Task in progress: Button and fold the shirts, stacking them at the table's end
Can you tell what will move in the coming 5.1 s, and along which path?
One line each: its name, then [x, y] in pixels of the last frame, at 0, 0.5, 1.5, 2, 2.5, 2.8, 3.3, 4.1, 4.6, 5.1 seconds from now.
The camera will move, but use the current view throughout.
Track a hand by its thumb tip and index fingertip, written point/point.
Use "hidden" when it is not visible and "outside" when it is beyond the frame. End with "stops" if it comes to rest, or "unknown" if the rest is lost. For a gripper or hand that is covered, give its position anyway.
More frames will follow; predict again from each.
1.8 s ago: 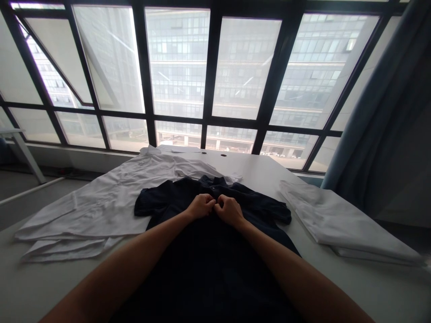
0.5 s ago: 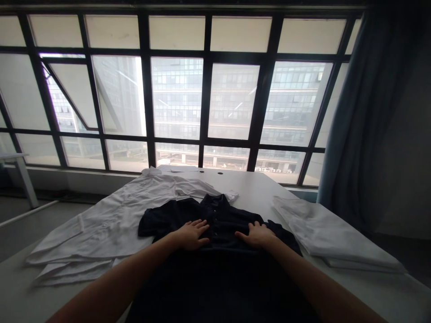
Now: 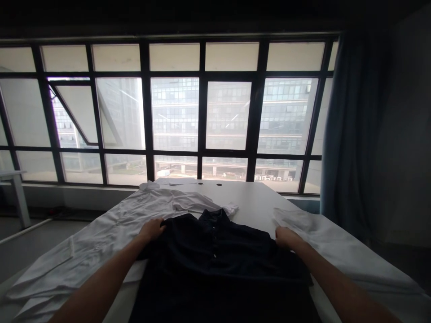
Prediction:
dark navy button-up shirt: [219, 274] [219, 264] [217, 253] [216, 251] [213, 251] [218, 253] [219, 270] [222, 289] stops
left hand: [165, 226]/[165, 223] [163, 222]/[160, 222] [201, 215]/[204, 213] [208, 223]/[209, 221] [205, 223]/[209, 222] [207, 228]/[212, 224] [206, 228]/[212, 226] [211, 229]/[210, 226] [206, 231]/[208, 223] [200, 223]/[200, 218]
right hand: [280, 239]/[277, 239] [272, 227]/[270, 224] [228, 217]/[226, 215] [216, 232]/[216, 227] [219, 225]/[216, 225] [224, 220]/[218, 222] [228, 223]/[221, 224] [233, 220]/[228, 218] [233, 216]/[232, 208] [230, 223]/[237, 224]

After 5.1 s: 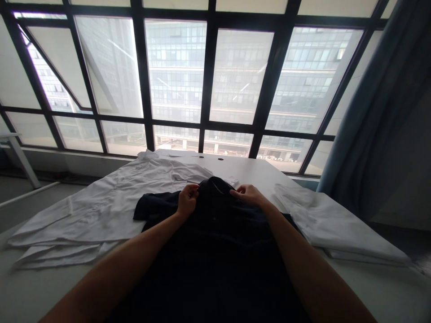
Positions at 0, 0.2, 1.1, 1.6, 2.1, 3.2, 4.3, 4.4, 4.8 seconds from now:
dark navy button-up shirt: [214, 249] [214, 250] [214, 252] [216, 250] [215, 250] [214, 251] [210, 253] [210, 252] [210, 238]
left hand: [198, 193]/[199, 187] [200, 192]/[199, 189] [201, 192]/[199, 192] [219, 207]/[217, 204] [218, 210]/[216, 209] [222, 211]/[217, 214] [202, 194]/[202, 195] [200, 194]/[199, 194] [204, 170]/[203, 166]
right hand: [229, 194]/[237, 195] [230, 198]/[233, 198] [231, 197]/[233, 193] [224, 198]/[225, 199] [222, 190]/[224, 196] [224, 192]/[225, 189] [229, 193]/[226, 190] [232, 192]/[230, 189] [228, 170]/[230, 168]

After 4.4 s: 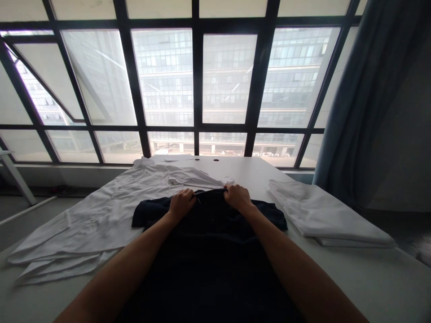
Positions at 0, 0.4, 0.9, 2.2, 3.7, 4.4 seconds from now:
dark navy button-up shirt: [209, 251] [209, 238] [209, 236] [202, 262] [206, 261] [203, 241]
left hand: [196, 196]/[195, 196] [198, 173]/[198, 169] [176, 196]/[173, 194] [157, 180]/[153, 180] [169, 227]/[159, 225] [182, 188]/[181, 187]
right hand: [226, 192]/[224, 189] [221, 170]/[224, 168] [245, 200]/[248, 199] [250, 180]/[253, 179] [252, 239]/[264, 231] [223, 189]/[223, 188]

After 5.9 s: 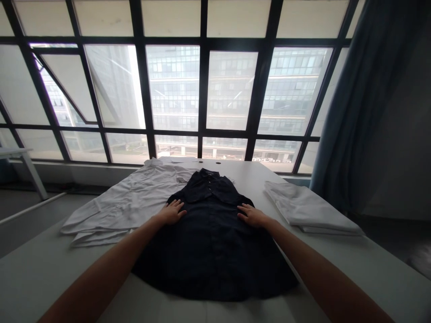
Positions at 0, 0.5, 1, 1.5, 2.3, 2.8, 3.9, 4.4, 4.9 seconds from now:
dark navy button-up shirt: [212, 229] [212, 229] [213, 231] [227, 233] [222, 233] [214, 232] [212, 234] [213, 234] [213, 227]
left hand: [186, 212]/[184, 204] [168, 221]/[166, 214] [162, 238]/[160, 222] [215, 251]/[221, 239] [206, 266]/[213, 235] [210, 253]/[213, 241] [213, 264]/[214, 255] [211, 279]/[224, 251] [213, 287]/[225, 258]
right hand: [238, 215]/[238, 207] [257, 219]/[255, 215] [252, 224]/[256, 226] [254, 222]/[251, 219] [257, 228]/[250, 221] [222, 234]/[217, 215] [216, 237]/[212, 219] [221, 245]/[215, 223] [238, 201]/[232, 190]

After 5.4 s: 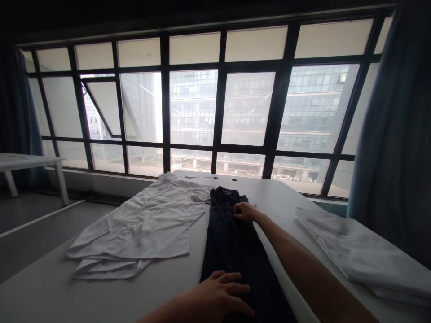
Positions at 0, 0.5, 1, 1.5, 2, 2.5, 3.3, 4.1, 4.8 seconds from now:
dark navy button-up shirt: [232, 251] [236, 254] [234, 267] [237, 277] [245, 307] [237, 276] [235, 259] [233, 263] [232, 250]
left hand: outside/[256, 318] [244, 321]/[246, 276] [233, 260]/[230, 239] [237, 273]/[231, 248] outside/[238, 287] [214, 225]/[219, 221] [221, 225]/[222, 220] [213, 212]/[207, 208] [212, 180]/[210, 179]
right hand: [236, 217]/[234, 214] [234, 223]/[235, 211] [238, 254]/[239, 236] [239, 262]/[241, 241] [252, 321]/[250, 278] [262, 236]/[249, 221] [250, 226]/[241, 220] [252, 214]/[253, 211] [257, 192]/[256, 190]

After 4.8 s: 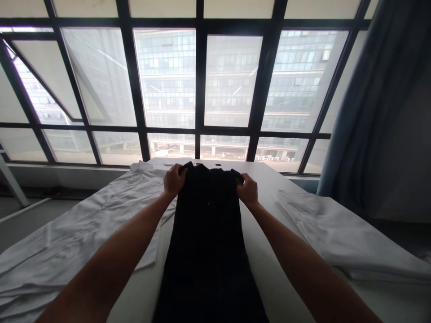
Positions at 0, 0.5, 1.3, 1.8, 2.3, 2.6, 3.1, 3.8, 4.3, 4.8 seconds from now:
dark navy button-up shirt: [209, 247] [205, 251] [205, 299] [207, 253] [207, 240] [207, 244] [202, 247] [205, 241] [203, 241] [203, 250]
right hand: [237, 179]/[236, 177] [231, 211]/[226, 205] outside/[244, 322] [227, 211]/[229, 217] [224, 204]/[223, 206] [222, 219]/[225, 207] [212, 268]/[219, 243] [210, 213]/[218, 203] [205, 232]/[209, 216] [231, 243]/[246, 234]

